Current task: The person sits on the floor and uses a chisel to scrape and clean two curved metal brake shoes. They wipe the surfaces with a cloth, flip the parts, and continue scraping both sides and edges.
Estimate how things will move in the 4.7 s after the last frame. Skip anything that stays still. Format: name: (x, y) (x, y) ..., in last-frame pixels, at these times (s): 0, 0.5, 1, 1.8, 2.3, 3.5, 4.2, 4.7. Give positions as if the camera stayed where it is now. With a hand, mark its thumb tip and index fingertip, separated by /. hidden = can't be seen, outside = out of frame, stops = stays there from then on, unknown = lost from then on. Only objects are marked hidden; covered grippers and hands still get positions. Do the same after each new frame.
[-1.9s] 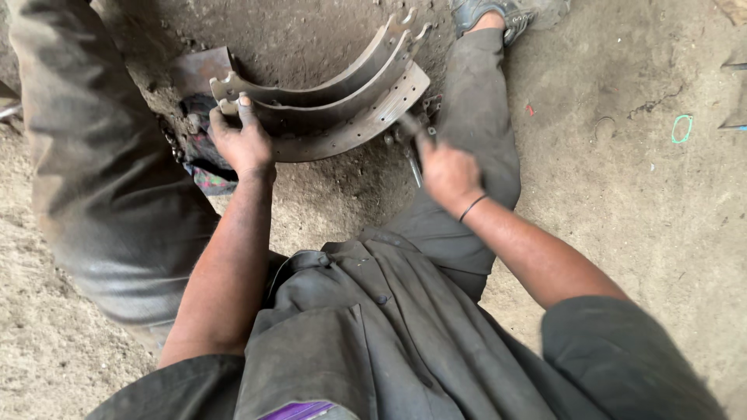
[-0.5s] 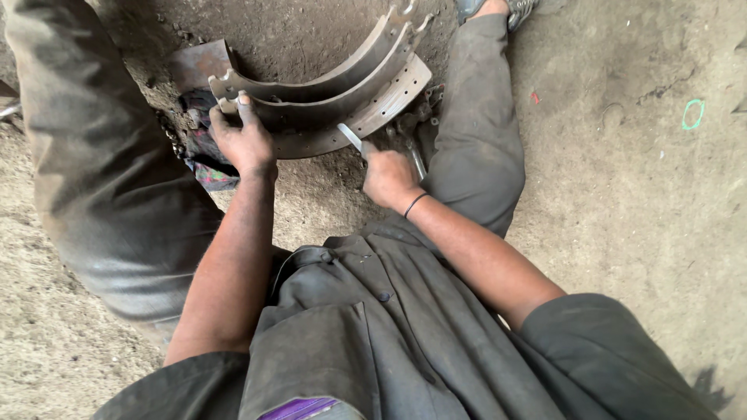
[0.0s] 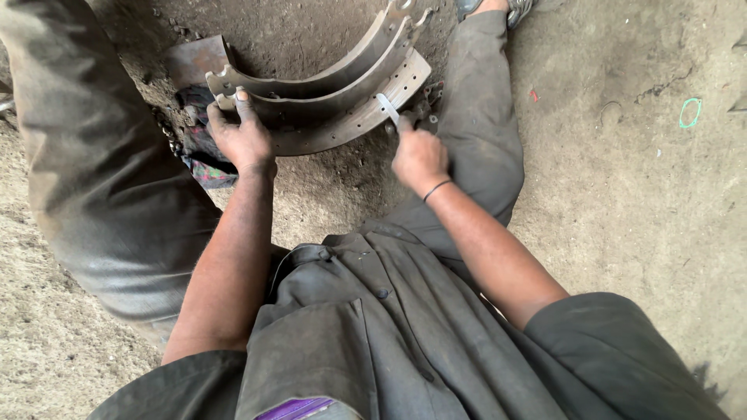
scraping knife with yellow-marked handle: (399, 123) (362, 152) (388, 144) (384, 158) (393, 136) (367, 146) (385, 139) (360, 164)
right hand: (395, 159)/(389, 140) (387, 168)/(379, 138) (400, 169)/(393, 148) (407, 171)/(396, 147) (390, 171)/(385, 154) (373, 171)/(368, 146) (379, 176)/(371, 147) (382, 184)/(374, 156)

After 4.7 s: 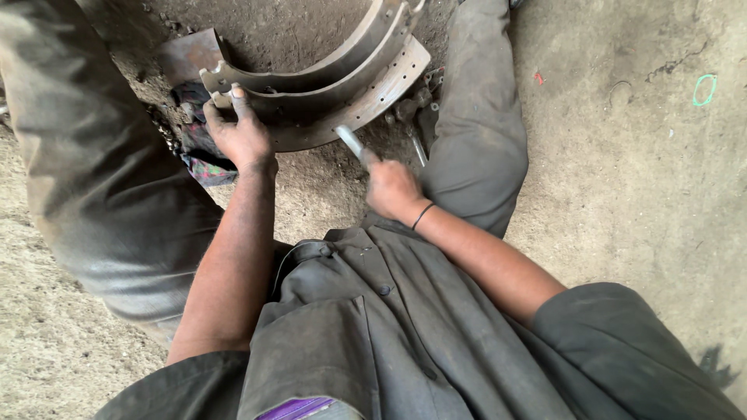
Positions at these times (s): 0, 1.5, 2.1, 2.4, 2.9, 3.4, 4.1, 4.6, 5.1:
scraping knife with yellow-marked handle: (363, 155) (393, 81) (368, 145) (378, 135) (365, 158) (363, 160) (361, 149) (339, 163) (367, 142)
left hand: (235, 89)/(228, 90) (226, 85)/(225, 95) (221, 94)/(226, 100) (221, 96)/(226, 101) (223, 96)/(227, 100) stops
right hand: (387, 175)/(377, 146) (404, 95)/(401, 75) (383, 171)/(378, 156) (385, 172)/(372, 150) (393, 171)/(376, 147) (388, 177)/(380, 166) (371, 173)/(363, 156) (366, 174)/(351, 151) (372, 175)/(361, 156)

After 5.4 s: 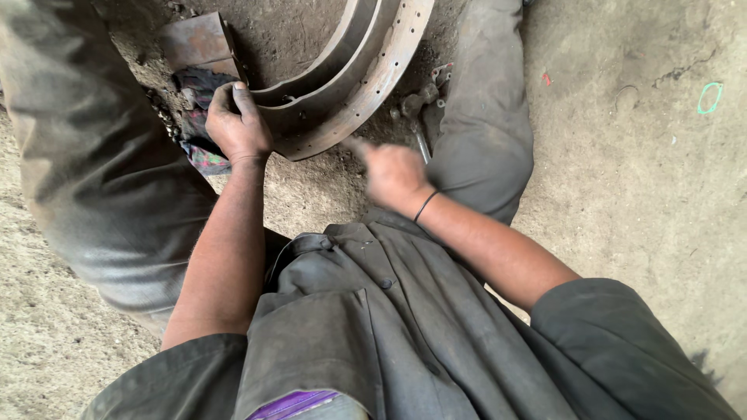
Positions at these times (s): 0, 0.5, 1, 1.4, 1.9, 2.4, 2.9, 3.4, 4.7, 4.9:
scraping knife with yellow-marked handle: (364, 150) (380, 145) (342, 167) (360, 158) (326, 174) (322, 173) (323, 174) (327, 180) (344, 177) (365, 163)
right hand: (382, 171)/(355, 142) (380, 171)/(360, 149) (365, 169)/(353, 156) (357, 170)/(347, 153) (342, 176)/(331, 157) (334, 183)/(323, 162) (341, 182)/(329, 162) (344, 185)/(332, 166) (363, 182)/(350, 166) (365, 181)/(355, 168)

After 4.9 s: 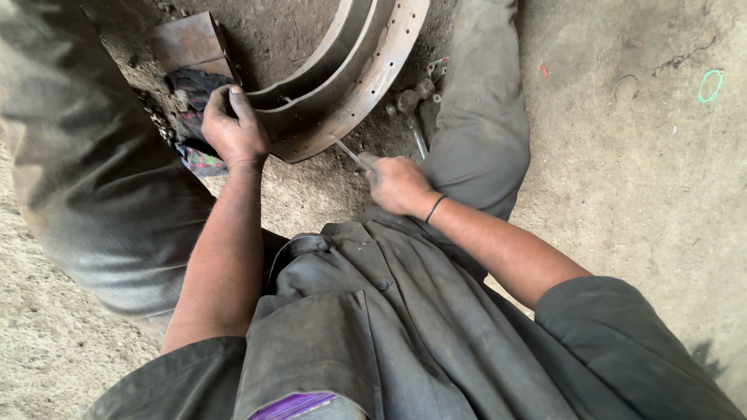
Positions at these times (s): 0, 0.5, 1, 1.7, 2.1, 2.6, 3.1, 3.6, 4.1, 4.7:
scraping knife with yellow-marked handle: (361, 162) (349, 164) (350, 161) (333, 165) (355, 165) (366, 155) (371, 157) (422, 95) (426, 93) (418, 105)
right hand: (362, 180)/(351, 168) (356, 175)/(353, 168) (359, 176)/(352, 165) (356, 170)/(342, 152) (360, 171)/(350, 159) (369, 172)/(360, 164) (394, 163)/(380, 150) (427, 127)/(414, 104) (432, 124)/(419, 105) (434, 129)/(422, 109)

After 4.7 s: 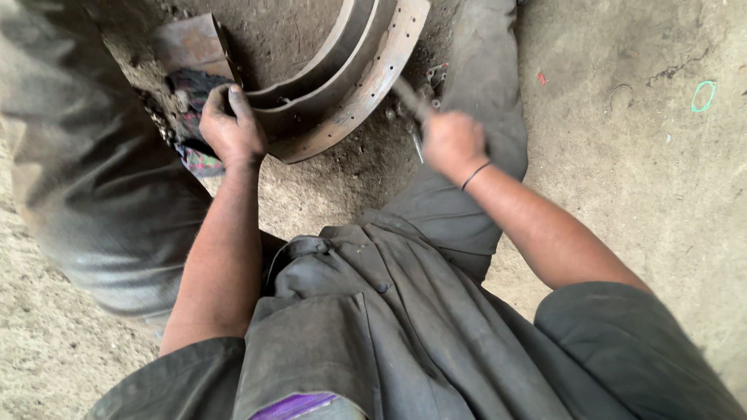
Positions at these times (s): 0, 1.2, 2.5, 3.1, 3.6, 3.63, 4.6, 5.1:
curved metal brake shoe: (343, 87) (341, 87) (341, 85) (340, 84) (349, 88) (347, 90) (302, 104) (367, 86)
scraping knife with yellow-marked handle: (418, 108) (400, 123) (383, 127) (391, 102) (429, 61) (425, 65) (399, 101) (398, 46)
left hand: (232, 86)/(235, 89) (231, 86)/(234, 88) (231, 85)/(234, 88) (229, 85)/(232, 87) (228, 83)/(228, 82) (226, 80)/(227, 80) (197, 104)/(187, 106) (275, 72)/(271, 74)
right hand: (434, 133)/(422, 112) (425, 129)/(411, 113) (415, 132)/(393, 104) (404, 131)/(388, 116) (434, 87)/(429, 77) (436, 92)/(432, 84) (396, 110)/(399, 90) (385, 67)/(382, 65)

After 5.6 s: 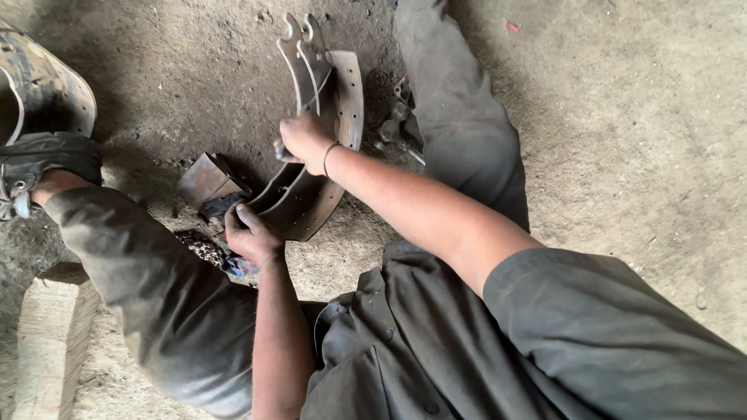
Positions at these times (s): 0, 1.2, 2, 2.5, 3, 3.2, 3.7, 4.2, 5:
curved metal brake shoe: (324, 140) (301, 147) (298, 139) (302, 132) (311, 127) (314, 130) (327, 162) (357, 256) (367, 250)
scraping knife with yellow-marked handle: (305, 108) (368, 113) (343, 157) (362, 130) (374, 126) (363, 99) (363, 160) (356, 191) (348, 231)
left hand: (240, 205)/(242, 202) (207, 202)/(228, 204) (339, 211)/(344, 224) (322, 196)/(324, 201) (233, 162)/(210, 173) (258, 203)/(242, 212) (304, 219)/(277, 206) (340, 281)/(332, 278) (348, 253)/(336, 282)
right hand: (283, 134)/(283, 138) (357, 137)/(358, 138) (342, 179)/(354, 164) (366, 150)/(375, 138) (379, 142)/(386, 136) (382, 122)/(383, 111) (391, 168)/(390, 167) (391, 249)/(396, 235) (353, 244)/(364, 235)

